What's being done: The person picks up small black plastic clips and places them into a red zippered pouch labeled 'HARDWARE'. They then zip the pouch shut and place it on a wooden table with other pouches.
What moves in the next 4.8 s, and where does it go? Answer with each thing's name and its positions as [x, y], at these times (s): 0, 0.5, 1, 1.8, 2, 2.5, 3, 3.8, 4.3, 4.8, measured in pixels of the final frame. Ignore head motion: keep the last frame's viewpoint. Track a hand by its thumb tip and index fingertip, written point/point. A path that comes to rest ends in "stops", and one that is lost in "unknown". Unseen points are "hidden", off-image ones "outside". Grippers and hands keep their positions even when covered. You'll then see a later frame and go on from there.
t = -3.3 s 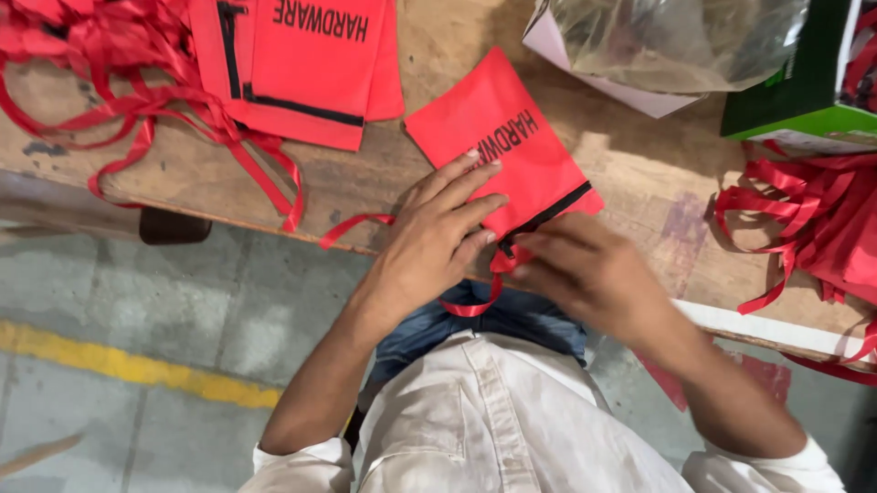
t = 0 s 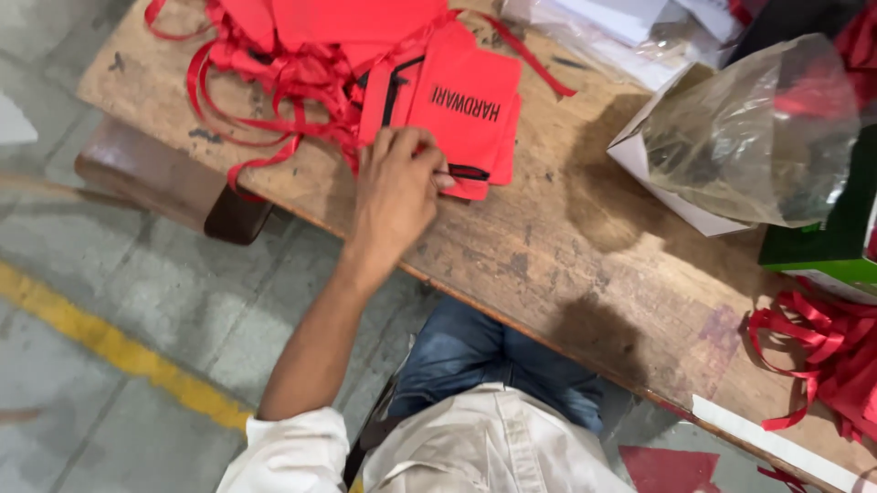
red zippered HARDWARE pouch: [462, 120] [518, 207] [526, 203] [526, 202] [531, 203] [508, 201] stops
left hand: [455, 184]/[448, 170] [580, 276]/[580, 255] [585, 278]/[591, 248] [583, 277]/[590, 244] [589, 267]/[588, 230] [534, 192]/[584, 183] [518, 186]/[571, 175] [523, 211]/[564, 187] [535, 233]/[561, 190] [528, 212]/[564, 187]

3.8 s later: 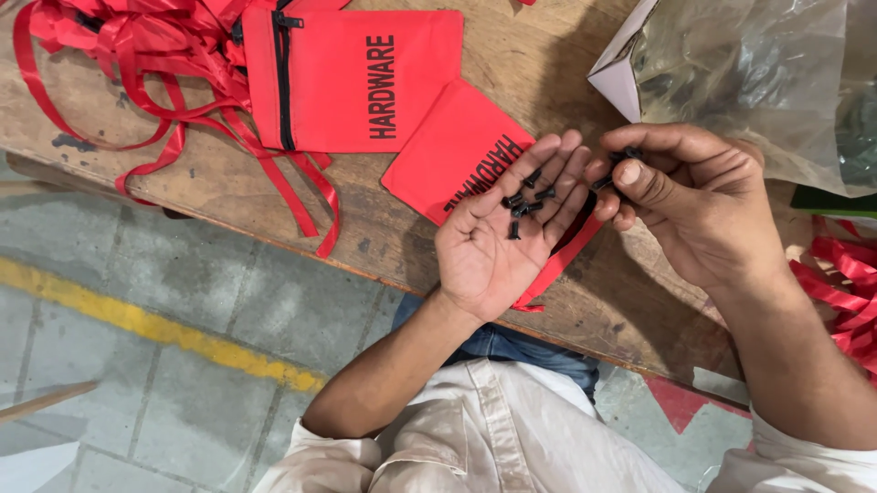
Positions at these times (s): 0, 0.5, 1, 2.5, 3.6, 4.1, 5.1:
left hand: [494, 190]/[554, 138] [513, 219]/[550, 142] [501, 191]/[553, 142] [455, 161]/[550, 133] [451, 163]/[547, 131] [449, 161]/[546, 131] [445, 158]/[546, 128]
right hand: [637, 171]/[619, 141] [628, 172]/[609, 140] [665, 175]/[650, 142] [564, 211]/[561, 182] [581, 219]/[553, 179] [571, 229]/[532, 184] [613, 198]/[581, 170]

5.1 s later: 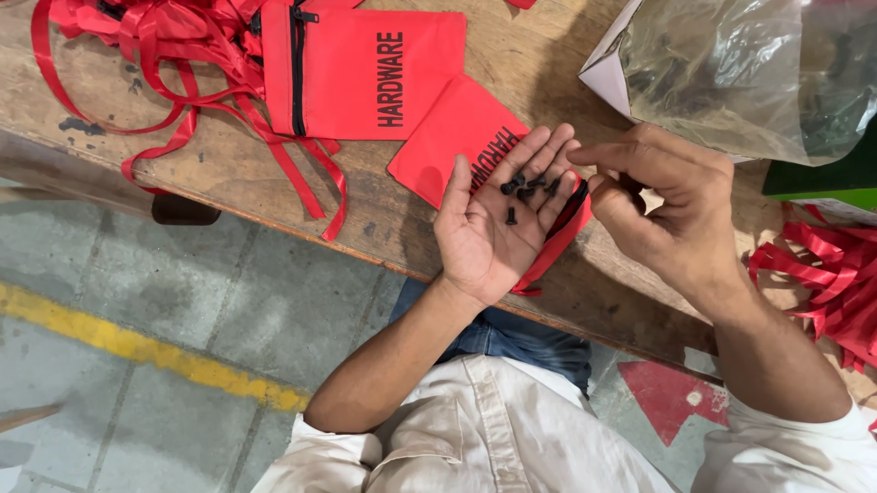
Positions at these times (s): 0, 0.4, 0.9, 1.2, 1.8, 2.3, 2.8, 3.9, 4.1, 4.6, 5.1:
bunch of small black clips: [525, 189] [529, 191] [545, 181] [547, 184] [567, 185] [561, 183] hidden [557, 183] [557, 182] [567, 205] [656, 209]
left hand: [457, 151]/[545, 127] [459, 152]/[549, 127] [465, 135]/[569, 102] [475, 136]/[575, 104] [487, 136]/[598, 105] [482, 135]/[592, 104] unknown
right hand: [604, 182]/[578, 156] [637, 188]/[622, 162] [675, 190]/[639, 155] [661, 191]/[618, 156] [670, 186]/[609, 172] [662, 185]/[607, 172] [656, 186]/[601, 176] [655, 185]/[595, 168] [652, 187]/[588, 164] [619, 178]/[585, 160] [777, 206]/[662, 170]

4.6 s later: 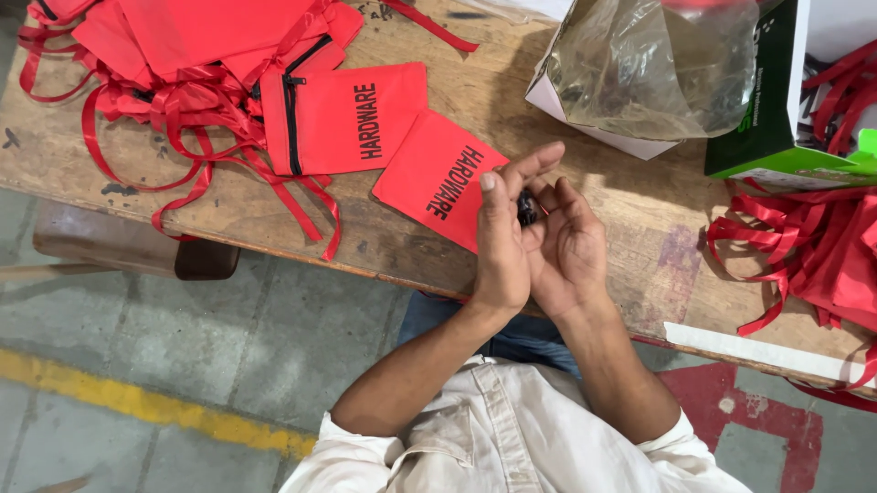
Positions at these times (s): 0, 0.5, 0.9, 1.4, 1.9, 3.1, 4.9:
red zippered HARDWARE pouch: [455, 183] [467, 181] [476, 180] [471, 181] [475, 179] [539, 174] [544, 189]
bunch of small black clips: [528, 208] [601, 201] [607, 210] [596, 214] [554, 234] hidden hidden
left hand: [480, 178]/[552, 151] [538, 215]/[520, 174] [525, 209]/[515, 205] [517, 204]/[505, 199] [508, 197]/[496, 194] [527, 176]/[513, 169] [535, 176]/[521, 167]
right hand: [570, 184]/[540, 174] [690, 181]/[599, 170] [720, 200]/[609, 169] [709, 200]/[596, 173] [641, 196]/[545, 202] [645, 127]/[511, 137] [692, 177]/[682, 149]

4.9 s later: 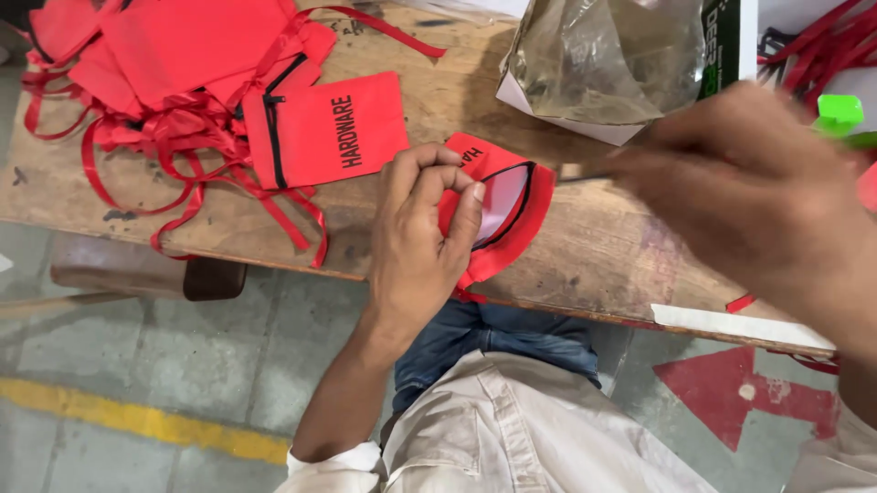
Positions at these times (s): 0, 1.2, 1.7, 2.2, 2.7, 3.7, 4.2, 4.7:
red zippered HARDWARE pouch: [491, 203] [491, 234] stops
left hand: [478, 191]/[464, 183] [502, 274]/[505, 230] [505, 274]/[501, 229] [527, 303]/[504, 237] [527, 326]/[513, 237] [520, 330]/[538, 284] [521, 329]/[535, 284] [540, 301]/[556, 245]
right hand: [642, 180]/[629, 153] [509, 331]/[503, 306] [521, 315]/[518, 300] [539, 312]/[528, 305] [533, 315]/[529, 300] [557, 278]/[558, 263] [556, 278]/[553, 266] [558, 263]/[561, 258]

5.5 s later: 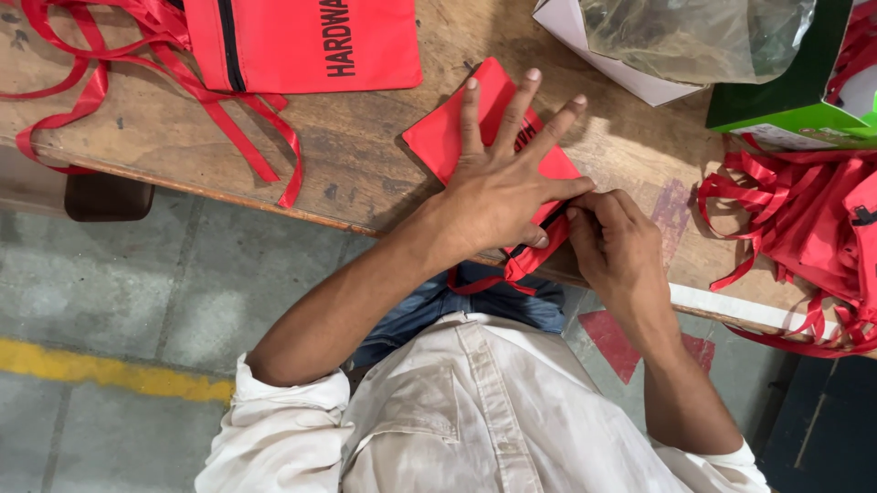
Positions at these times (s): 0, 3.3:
red zippered HARDWARE pouch: [499, 164] outside
left hand: [535, 252]/[585, 185] [578, 149]/[576, 96]
right hand: [573, 215]/[577, 205] outside

